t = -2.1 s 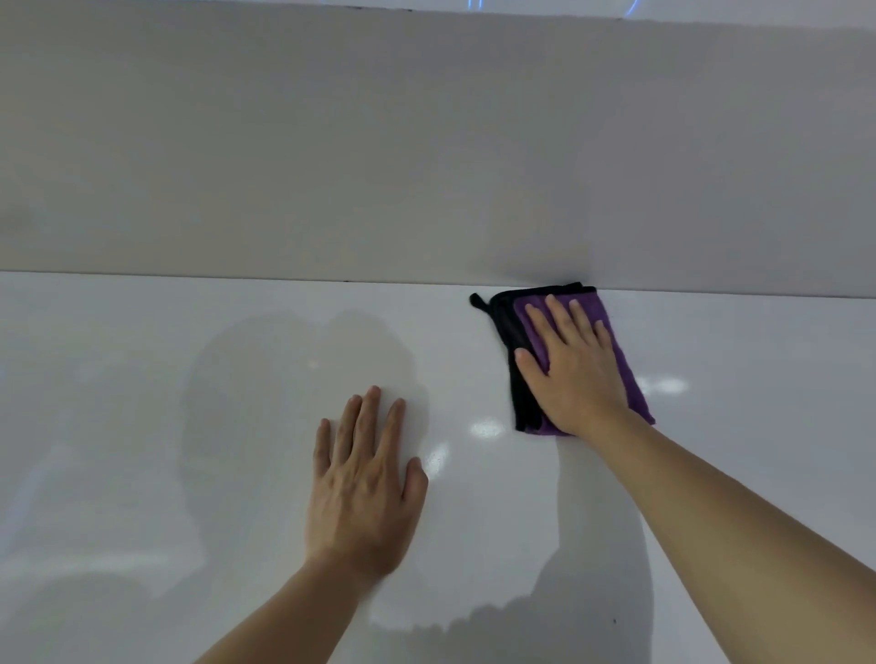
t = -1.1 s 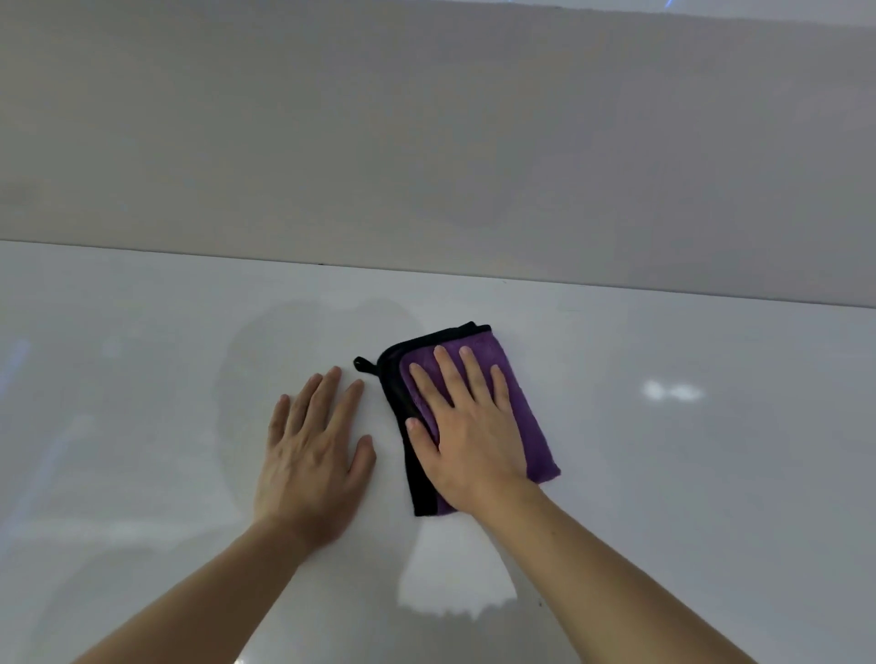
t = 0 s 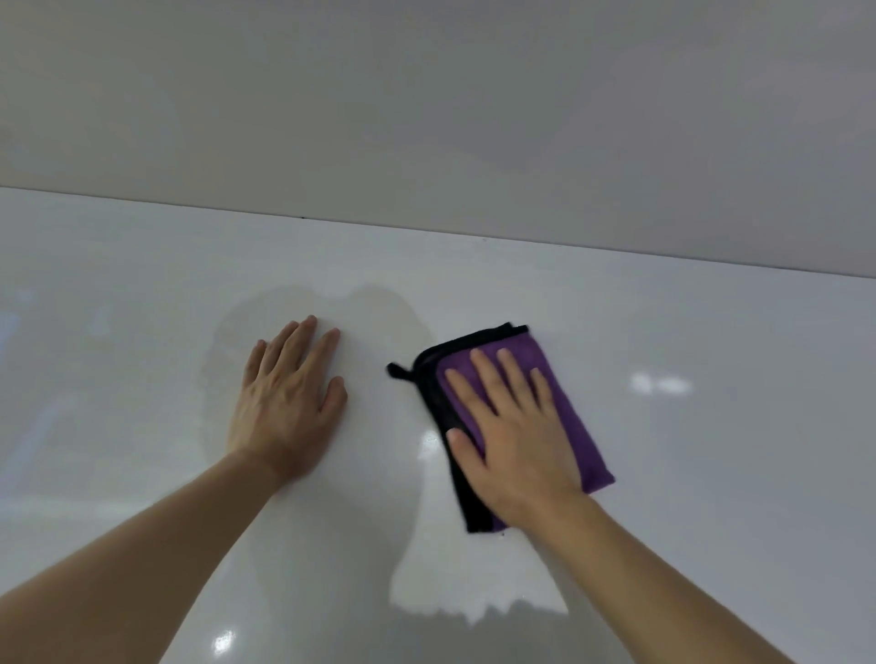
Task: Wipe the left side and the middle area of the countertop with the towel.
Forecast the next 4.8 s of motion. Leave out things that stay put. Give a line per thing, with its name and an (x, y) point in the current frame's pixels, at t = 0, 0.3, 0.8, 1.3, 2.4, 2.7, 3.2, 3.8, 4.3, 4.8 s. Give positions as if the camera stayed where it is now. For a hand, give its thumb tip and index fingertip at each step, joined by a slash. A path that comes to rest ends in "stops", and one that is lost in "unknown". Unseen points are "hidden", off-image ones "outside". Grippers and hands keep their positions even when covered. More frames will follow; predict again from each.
purple towel with black trim: (509, 423) (452, 474) (646, 429) (610, 472) (656, 515) (595, 588) outside outside (825, 585) (794, 472)
left hand: (334, 377)/(328, 331) (329, 379)/(332, 344) (382, 453)/(366, 410) (398, 473)/(376, 424) (374, 468)/(375, 427) (361, 471)/(377, 436) (376, 505)/(385, 469) (548, 576)/(548, 521) (606, 482)/(596, 434) (610, 392)/(588, 351)
right hand: (455, 427)/(458, 372) (398, 482)/(398, 424) (604, 417)/(601, 374) (564, 470)/(552, 417) (605, 504)/(606, 443) (534, 587)/(532, 503) outside/(440, 625) outside/(686, 580) (776, 559)/(764, 496) (751, 455)/(739, 403)

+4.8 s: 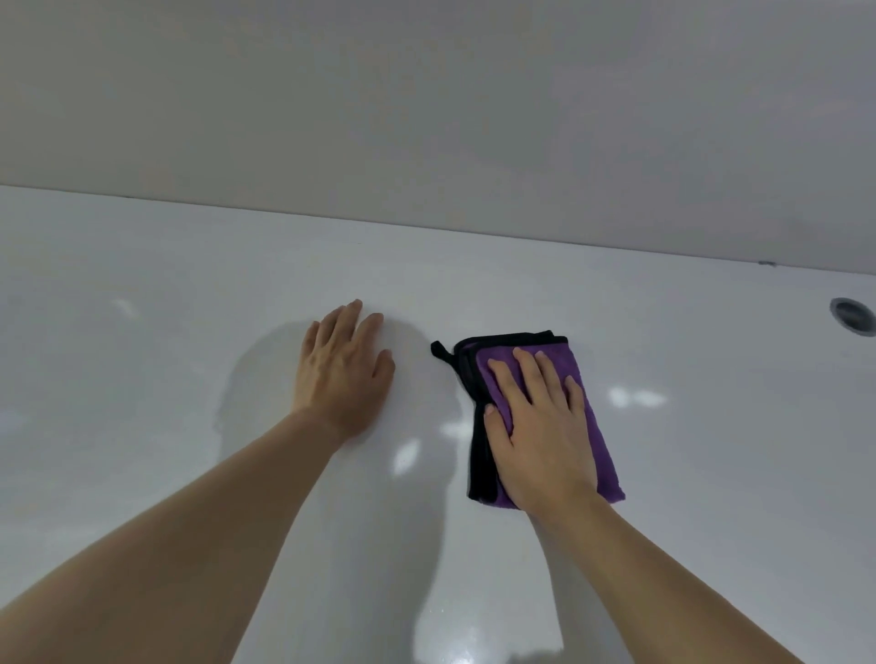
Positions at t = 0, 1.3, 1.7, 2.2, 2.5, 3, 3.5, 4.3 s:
purple towel with black trim: (535, 419) (597, 313) (609, 314) (467, 342) (508, 344) (656, 341) (558, 397) (645, 410)
left hand: (381, 352)/(372, 316) (391, 346)/(376, 306) (389, 346)/(374, 307) (389, 344)/(374, 305) (389, 346)/(374, 306) (388, 348)/(374, 316) (382, 350)/(376, 327) (421, 494)/(401, 444)
right hand: (495, 404)/(501, 360) (560, 302)/(570, 267) (569, 300)/(578, 266) (423, 338)/(425, 297) (467, 335)/(472, 295) (619, 327)/(631, 296) (511, 389)/(514, 345) (602, 403)/(603, 358)

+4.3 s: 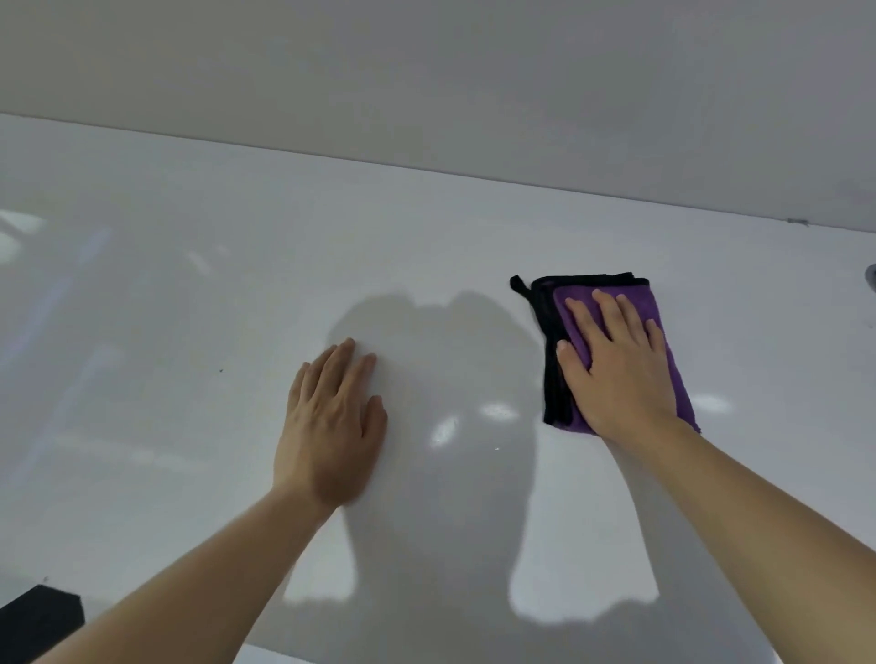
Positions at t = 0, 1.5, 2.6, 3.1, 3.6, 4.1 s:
purple towel with black trim: (612, 355) (503, 508) (487, 552) (718, 591) outside (797, 503)
left hand: (370, 399)/(363, 359) (338, 407)/(355, 368) (340, 413)/(357, 382) (533, 485)/(527, 431) (586, 501)/(556, 442) (631, 434)/(621, 388)
right hand: (566, 342)/(578, 302) (449, 496)/(471, 432) (432, 541)/(455, 471) (655, 566)/(668, 491) outside (738, 484)/(733, 420)

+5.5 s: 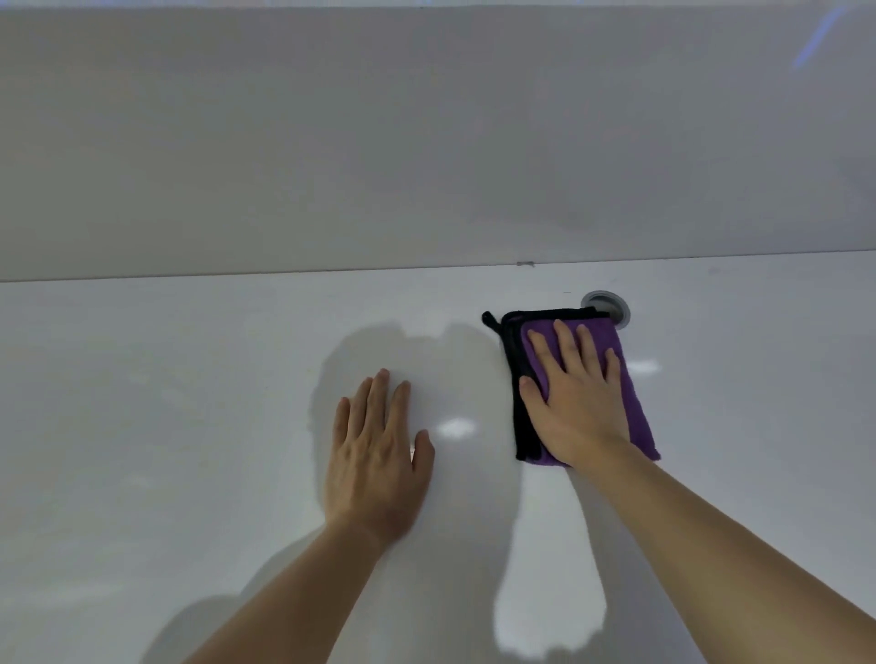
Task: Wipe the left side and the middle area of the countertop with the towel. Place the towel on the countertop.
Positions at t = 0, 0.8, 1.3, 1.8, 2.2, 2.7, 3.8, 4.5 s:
purple towel with black trim: (578, 387) (558, 350) (624, 329) (591, 413) (585, 450) (580, 451) (790, 468) outside
left hand: (419, 429)/(399, 380) (415, 428)/(396, 384) (412, 424)/(396, 383) (409, 423)/(395, 390) (537, 457)/(507, 443) (564, 457)/(516, 426) (767, 422)/(727, 396) outside
right hand: (529, 374)/(538, 328) (520, 346)/(518, 303) (582, 322)/(588, 284) (542, 417)/(536, 363) (603, 412)/(621, 366) (625, 439)/(625, 430) (855, 428)/(860, 424) outside

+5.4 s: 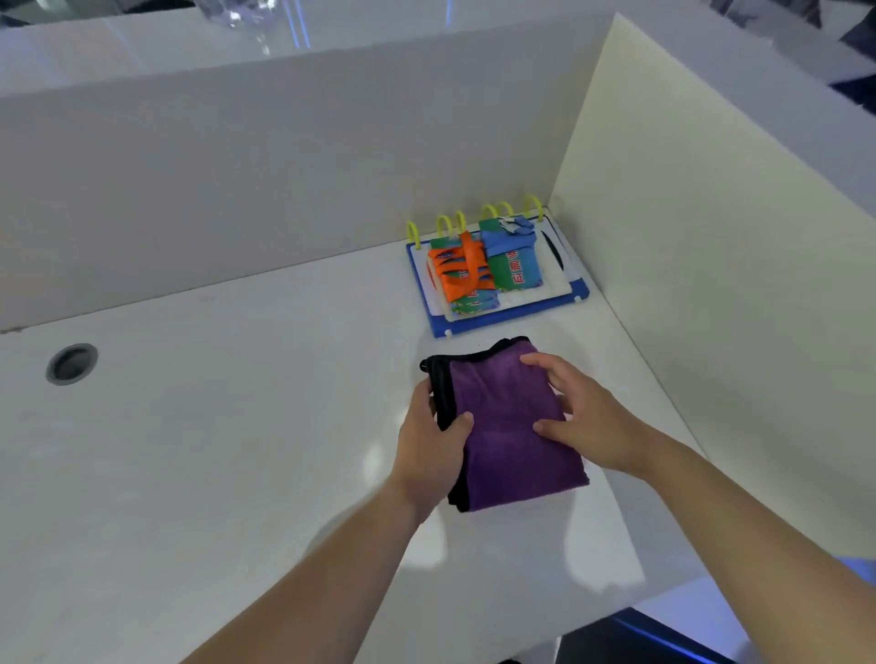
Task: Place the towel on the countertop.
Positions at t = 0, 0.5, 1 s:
purple towel with black trim: (506, 424) (570, 409) (562, 410)
left hand: (465, 409)/(452, 374) (533, 410)/(517, 370) (533, 414)/(521, 373)
right hand: (532, 424)/(518, 362) (599, 416)/(576, 360) (586, 398)/(570, 355)

